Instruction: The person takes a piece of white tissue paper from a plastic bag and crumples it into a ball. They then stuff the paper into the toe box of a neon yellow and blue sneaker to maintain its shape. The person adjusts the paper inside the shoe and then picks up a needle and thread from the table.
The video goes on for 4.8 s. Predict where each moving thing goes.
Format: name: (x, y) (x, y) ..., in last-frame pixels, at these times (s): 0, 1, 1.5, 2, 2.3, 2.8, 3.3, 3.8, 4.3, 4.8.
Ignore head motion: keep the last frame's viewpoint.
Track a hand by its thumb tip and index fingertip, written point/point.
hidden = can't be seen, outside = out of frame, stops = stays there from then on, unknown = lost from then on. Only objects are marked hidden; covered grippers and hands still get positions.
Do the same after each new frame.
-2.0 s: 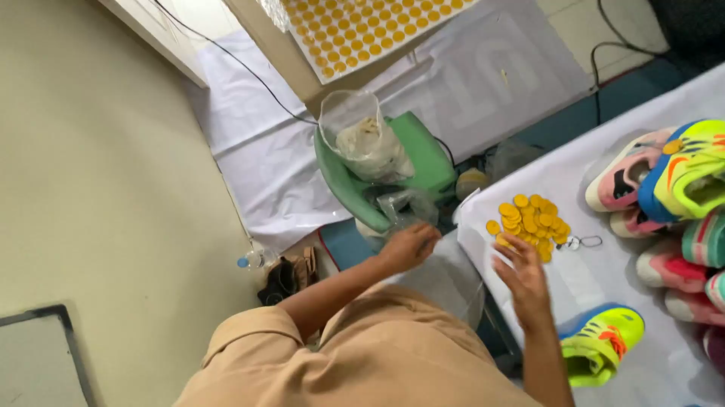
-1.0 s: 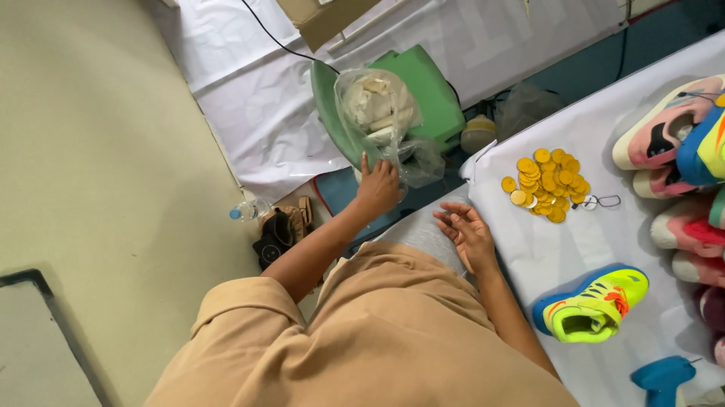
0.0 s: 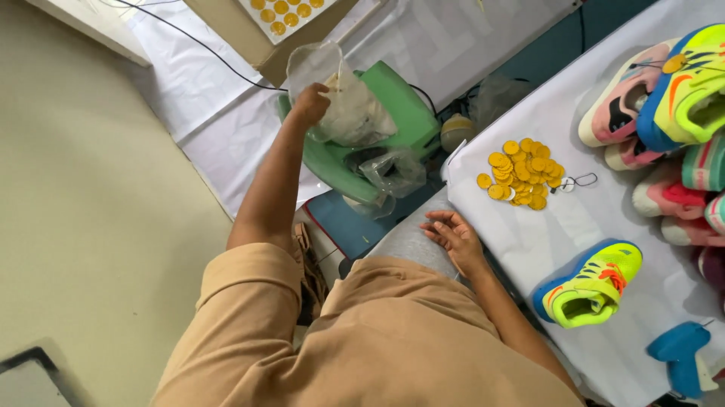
white tissue paper: hidden hidden hidden hidden hidden (314, 118) (452, 211) (541, 316) (593, 340) (574, 309)
clear plastic bag of tissue paper: (340, 99) (346, 127) (348, 128) (349, 126) (352, 127) (346, 110) (378, 107) stops
left hand: (330, 101)/(328, 89) (356, 148)/(353, 128) (356, 145)/(351, 140) (352, 146)/(331, 110) (339, 136)/(330, 125) (302, 105)/(286, 113) (450, 194)/(441, 168) (520, 337)/(560, 293) (612, 299)/(597, 277) (578, 301)/(528, 265)
right hand: (437, 224)/(434, 214) (434, 222)/(430, 212) (432, 222)/(430, 213) (433, 223)/(429, 213) (434, 224)/(431, 214) (429, 228)/(425, 218) (460, 259)/(456, 229) (533, 333)/(529, 303) (577, 365)/(589, 348) (581, 352)/(598, 343)

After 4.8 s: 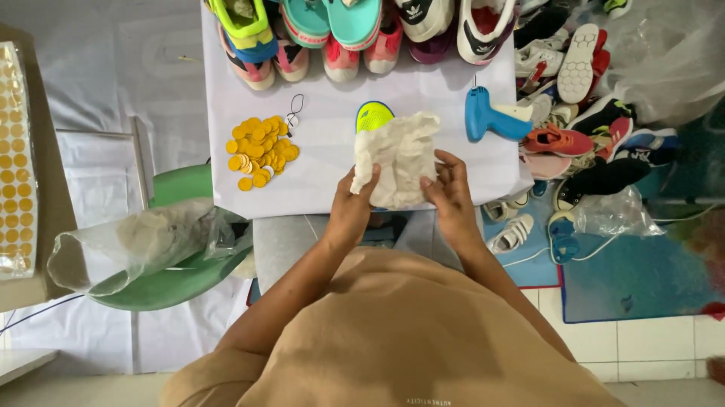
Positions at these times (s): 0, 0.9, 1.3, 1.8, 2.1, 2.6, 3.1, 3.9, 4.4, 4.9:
white tissue paper: (397, 159) (413, 162) (412, 173) (387, 174) (387, 180) (368, 171) (375, 158) (374, 152) (373, 155) (387, 158)
left hand: (379, 160)/(359, 165) (364, 162)/(364, 158) (366, 174)/(373, 159) (334, 172)/(340, 163) (344, 177)/(342, 172) (309, 165)/(313, 161) (303, 162)/(304, 149) (300, 152)/(300, 136) (294, 149)/(297, 135) (297, 152)/(302, 143)
right hand: (426, 179)/(436, 155) (473, 172)/(459, 156) (456, 150)/(461, 134) (450, 170)/(449, 148) (411, 180)/(440, 143) (436, 179)/(436, 157) (477, 156)/(462, 143) (472, 150)/(496, 111) (472, 158)/(492, 132) (534, 127)/(512, 145)

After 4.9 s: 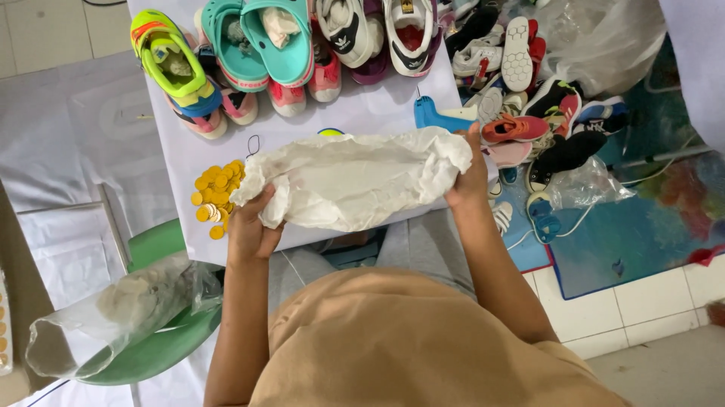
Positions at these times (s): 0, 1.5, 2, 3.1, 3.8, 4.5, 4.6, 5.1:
white tissue paper: (351, 179) (304, 122) (267, 141) (299, 134) (326, 167) (327, 247) (308, 247) (292, 199)
left hand: (265, 189)/(269, 179) (346, 193)/(321, 199) (328, 184)/(318, 194) (338, 210)/(334, 198) (342, 216)/(344, 202) (363, 230)/(347, 203) (360, 228)/(346, 203) (342, 217)/(341, 197)
right hand: (480, 125)/(464, 145) (414, 157)/(410, 143) (358, 225)/(362, 177) (365, 235)/(362, 217) (373, 208)/(357, 196) (368, 209)/(338, 199) (372, 211)/(342, 199) (344, 257)/(348, 201)

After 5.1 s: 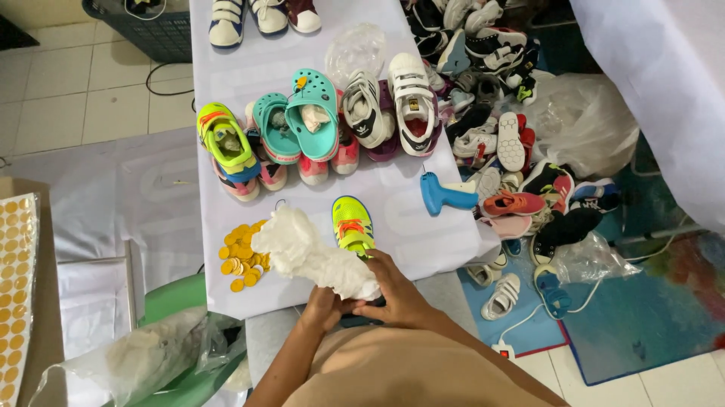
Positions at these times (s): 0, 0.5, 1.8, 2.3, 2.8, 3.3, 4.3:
white tissue paper: (312, 258) (309, 279) (352, 258) (341, 262) (354, 249) (356, 255) (355, 258)
left hand: (355, 277)/(354, 261) (348, 274)/(354, 259) (352, 277)/(345, 265) (344, 274)/(334, 262) (352, 270)/(347, 263) (350, 272)/(338, 260) (345, 272)/(336, 265)
right hand: (355, 312)/(361, 259) (361, 301)/(359, 271) (364, 290)/(358, 303) (347, 315)/(359, 262) (361, 284)/(361, 301) (357, 299)/(355, 321) (359, 286)/(354, 297)

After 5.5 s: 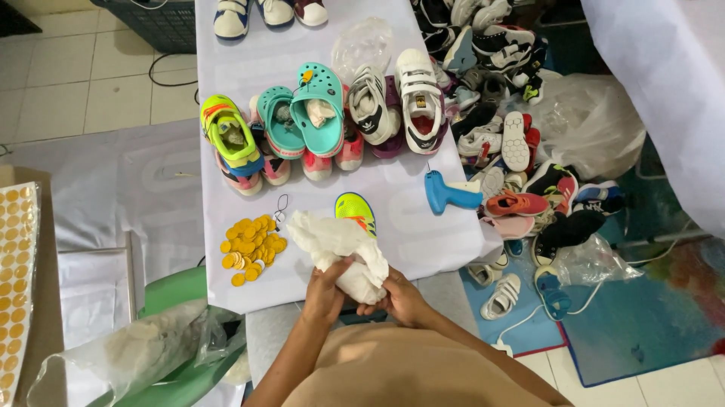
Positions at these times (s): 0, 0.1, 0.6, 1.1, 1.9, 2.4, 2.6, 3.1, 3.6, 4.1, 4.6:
white tissue paper: (342, 253) (340, 256) (341, 258) (365, 215) (335, 231) (358, 235) (346, 236) (334, 238) (334, 240) (319, 245) (307, 241)
left hand: (350, 263)/(345, 247) (346, 263)/(338, 251) (339, 250)/(339, 247) (350, 217)/(349, 216) (327, 228)/(331, 231) (355, 230)/(355, 235) (341, 228)/(340, 226) (335, 224)/(332, 224) (347, 231)/(338, 217) (326, 228)/(328, 234) (299, 222)/(312, 224)
right hand: (378, 277)/(365, 271) (376, 272)/(361, 268) (373, 286)/(363, 265) (417, 211)/(401, 206) (360, 268)/(366, 243) (375, 248)/(368, 289) (375, 246)/(376, 286) (367, 263)/(358, 243) (377, 250)/(368, 245) (352, 295)/(363, 246) (352, 276)/(349, 263)

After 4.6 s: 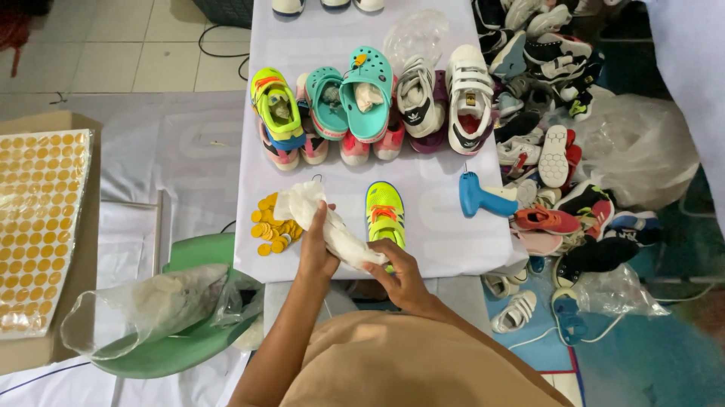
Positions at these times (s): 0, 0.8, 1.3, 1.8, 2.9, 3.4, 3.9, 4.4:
white tissue paper: (326, 224) (367, 253) (375, 248) (387, 256) (386, 242) (402, 276) (404, 248) (401, 225)
left hand: (320, 204)/(332, 208) (351, 236)/(370, 238) (363, 257)/(382, 235) (376, 250)/(386, 238) (410, 243)/(394, 220) (423, 272)/(420, 260) (422, 228)/(429, 216) (419, 220)/(407, 204)
right hand: (367, 264)/(367, 250) (393, 277)/(386, 266) (414, 240)/(414, 255) (394, 245)/(398, 268) (418, 220)/(403, 231) (408, 317)/(375, 276) (382, 283)/(386, 264) (376, 279)/(375, 267)

